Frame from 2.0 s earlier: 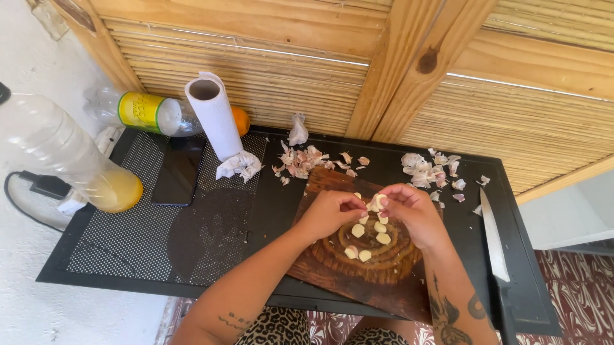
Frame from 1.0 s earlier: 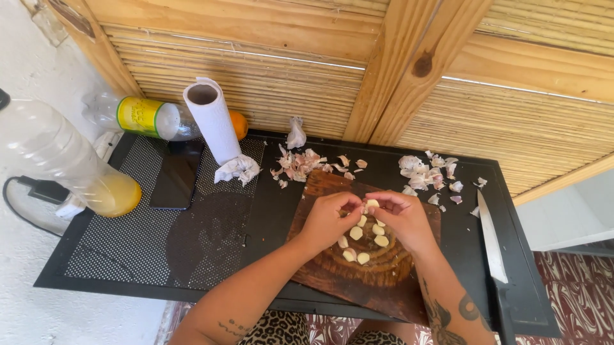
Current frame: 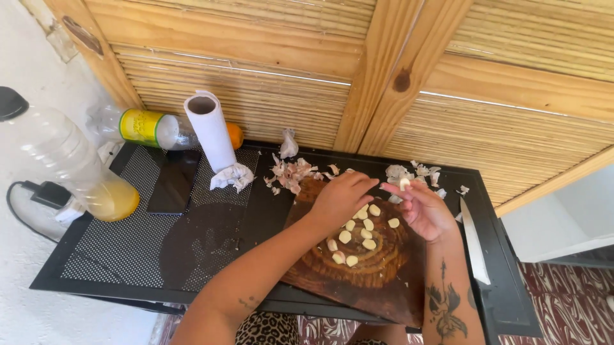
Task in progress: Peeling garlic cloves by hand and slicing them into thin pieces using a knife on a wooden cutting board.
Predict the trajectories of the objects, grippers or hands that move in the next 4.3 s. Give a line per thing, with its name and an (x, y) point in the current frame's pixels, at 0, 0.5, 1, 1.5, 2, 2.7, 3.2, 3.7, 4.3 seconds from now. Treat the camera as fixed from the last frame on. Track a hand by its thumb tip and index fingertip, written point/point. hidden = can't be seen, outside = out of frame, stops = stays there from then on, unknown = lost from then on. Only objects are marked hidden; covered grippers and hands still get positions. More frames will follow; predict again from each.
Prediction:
pale garlic clove: (404, 184) (397, 200) (399, 199) (399, 198) (400, 198) hidden hidden hidden hidden
left hand: (373, 196)/(376, 184) (336, 171)/(333, 173) (315, 162)/(319, 155) (306, 157)/(314, 148) (314, 153)/(317, 146) (319, 173)/(325, 171) (336, 226)/(338, 224) (307, 162)/(313, 152) (335, 192)/(334, 178)
right hand: (406, 185)/(407, 186) (400, 205)/(400, 200) (402, 208)/(401, 194) (401, 208)/(399, 195) (401, 206)/(399, 192) (398, 201)/(398, 190) stops

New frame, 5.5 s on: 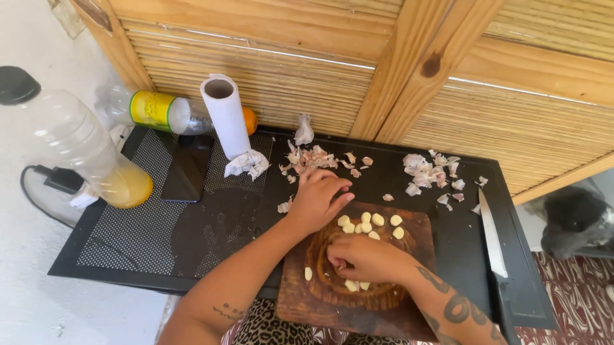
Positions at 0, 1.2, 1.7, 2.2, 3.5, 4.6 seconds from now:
round garlic piece: (383, 242) (383, 242) (383, 242) (383, 242) (383, 242) (368, 198)
left hand: (352, 195)/(350, 186) (357, 206)/(356, 207) (361, 208)/(356, 210) (348, 194)/(346, 198) (333, 184)/(332, 180) (363, 204)/(365, 196)
right hand: (340, 273)/(341, 265) (358, 216)/(364, 196) (358, 219)/(365, 199) (366, 205)/(367, 192) (355, 265)/(355, 254) (368, 199)/(365, 192)

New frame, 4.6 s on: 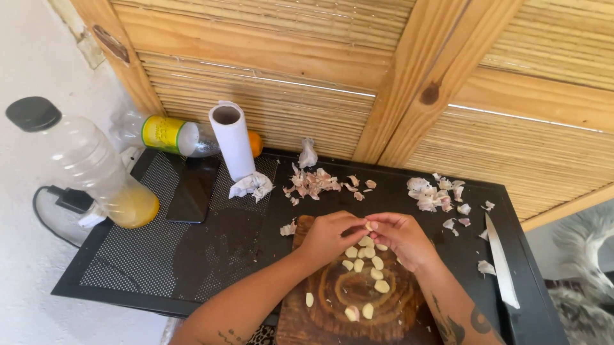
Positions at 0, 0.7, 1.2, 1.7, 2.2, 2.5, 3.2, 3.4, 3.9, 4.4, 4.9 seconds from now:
left hand: (366, 231)/(367, 222) (357, 226)/(357, 231) (367, 231)/(367, 219) (364, 229)/(367, 227) (357, 221)/(360, 220) (327, 192)/(327, 187) (320, 188)/(321, 182) (357, 222)/(361, 215) (359, 232)/(361, 221) stops
right hand: (371, 225)/(368, 218) (365, 232)/(360, 223) (369, 231)/(361, 223) (368, 231)/(361, 222) (362, 237)/(364, 211) stops

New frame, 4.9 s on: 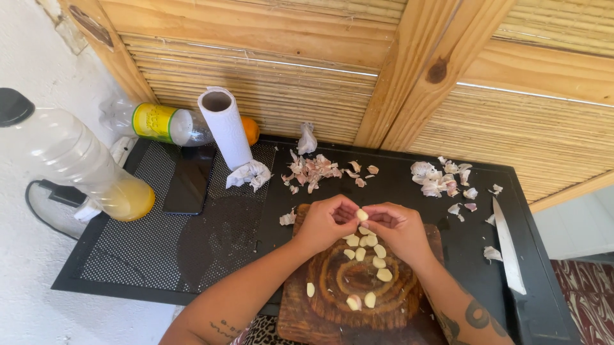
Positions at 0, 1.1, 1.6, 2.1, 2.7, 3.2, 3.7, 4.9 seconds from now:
small garlic piece: hidden hidden hidden hidden hidden (360, 241) (363, 215) (364, 214)
left hand: (360, 223)/(358, 211) (312, 177)/(316, 175) (312, 177)/(320, 166) (321, 181)/(319, 171) (312, 177)/(321, 167) (325, 182)/(327, 176) (361, 218)/(363, 210) (358, 218)/(359, 217)
right hand: (361, 226)/(363, 209) (372, 231)/(365, 221) (368, 255)/(363, 249) (353, 260)/(349, 252) (362, 265)/(350, 253) (358, 242)/(357, 238) (363, 224)/(367, 211) (364, 221)/(366, 208)

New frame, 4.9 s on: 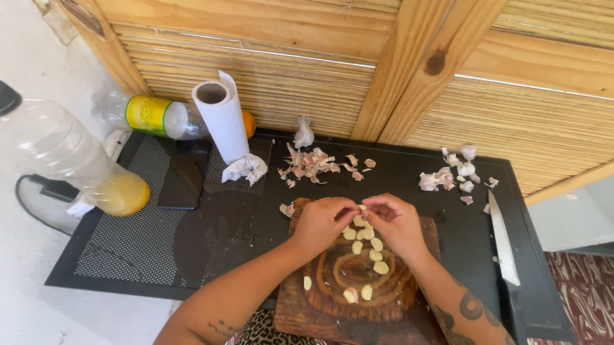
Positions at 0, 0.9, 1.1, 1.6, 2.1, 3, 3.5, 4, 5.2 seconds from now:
small garlic piece: (362, 208) (364, 215) (361, 214) (362, 217) (364, 219) (370, 199) (364, 207) stops
left hand: (355, 213)/(356, 212) (358, 213)/(360, 212) (356, 215)/(358, 210) (358, 217)/(358, 211) (359, 217)/(355, 219) (307, 168)/(312, 169) (356, 212)/(361, 207) (355, 213)/(358, 215) (365, 218)/(362, 215)
right hand: (362, 215)/(364, 202) (364, 217)/(359, 207) (364, 216)/(362, 209) (360, 216)/(360, 208) (357, 231)/(360, 213) (371, 204)/(371, 191) (362, 214)/(368, 201) stops

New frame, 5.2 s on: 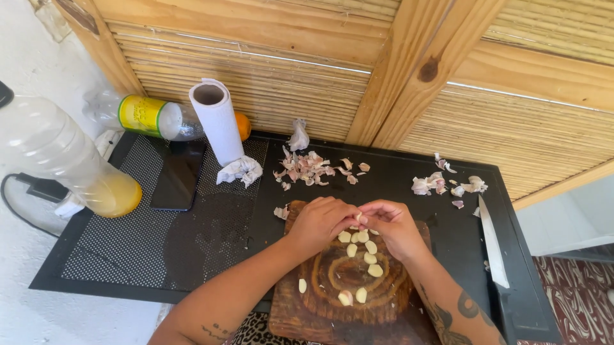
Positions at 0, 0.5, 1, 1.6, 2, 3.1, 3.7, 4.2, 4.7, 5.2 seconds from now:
garlic piece with pink skin patch: (345, 298) (345, 298) (345, 298) (345, 298) (345, 298) (345, 298) (358, 239) (366, 214) (361, 215) (359, 213)
left hand: (359, 222)/(356, 219) (355, 217)/(356, 211) (346, 213)/(345, 219) (339, 204)/(338, 208) (299, 174)/(304, 177) (314, 187)/(321, 185) (342, 211)/(345, 207) (359, 227)/(361, 212) (357, 220)/(362, 205) (349, 216)/(359, 208)
right hand: (359, 219)/(360, 208) (361, 216)/(361, 205) (354, 222)/(352, 211) (364, 210)/(361, 198) (363, 213)/(365, 202) (355, 285)/(354, 275) (359, 248)/(362, 227) (369, 219)/(378, 199) (358, 220)/(362, 203) (356, 219)/(360, 203)

